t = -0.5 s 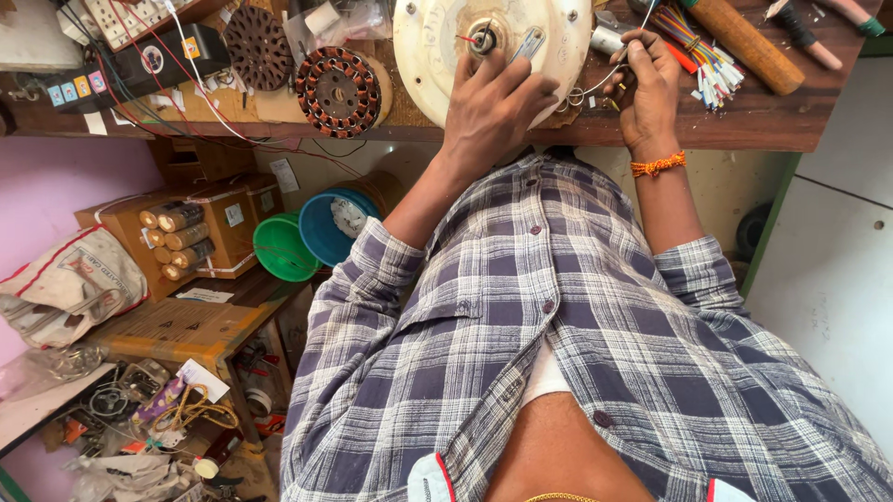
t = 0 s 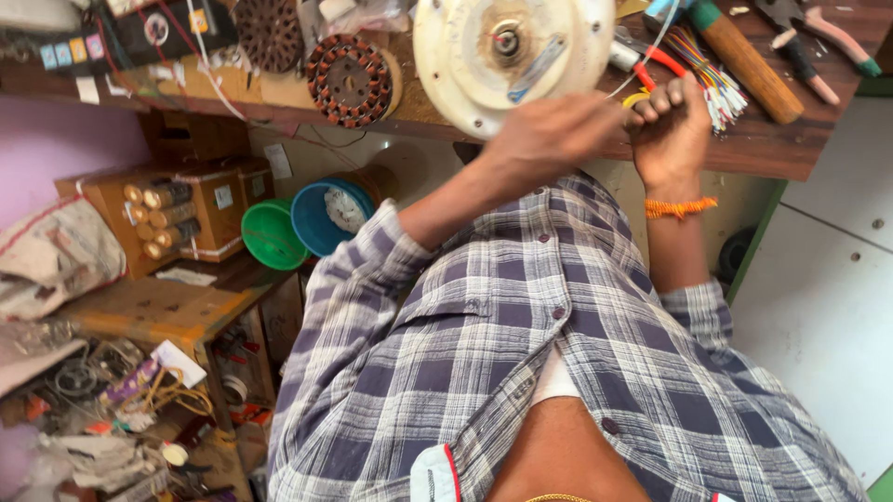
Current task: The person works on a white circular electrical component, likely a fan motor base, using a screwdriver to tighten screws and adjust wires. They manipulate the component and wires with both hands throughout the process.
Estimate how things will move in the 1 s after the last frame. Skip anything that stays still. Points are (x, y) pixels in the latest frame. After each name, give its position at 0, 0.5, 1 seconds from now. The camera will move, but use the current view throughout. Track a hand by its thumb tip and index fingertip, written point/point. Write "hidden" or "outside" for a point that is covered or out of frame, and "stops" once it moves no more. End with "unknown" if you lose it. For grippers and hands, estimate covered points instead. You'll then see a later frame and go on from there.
left hand: (597, 140)/(615, 112) (638, 177)/(665, 155) (575, 185)/(602, 174)
right hand: (696, 68)/(676, 97) (636, 135)/(627, 121) (632, 154)/(633, 167)

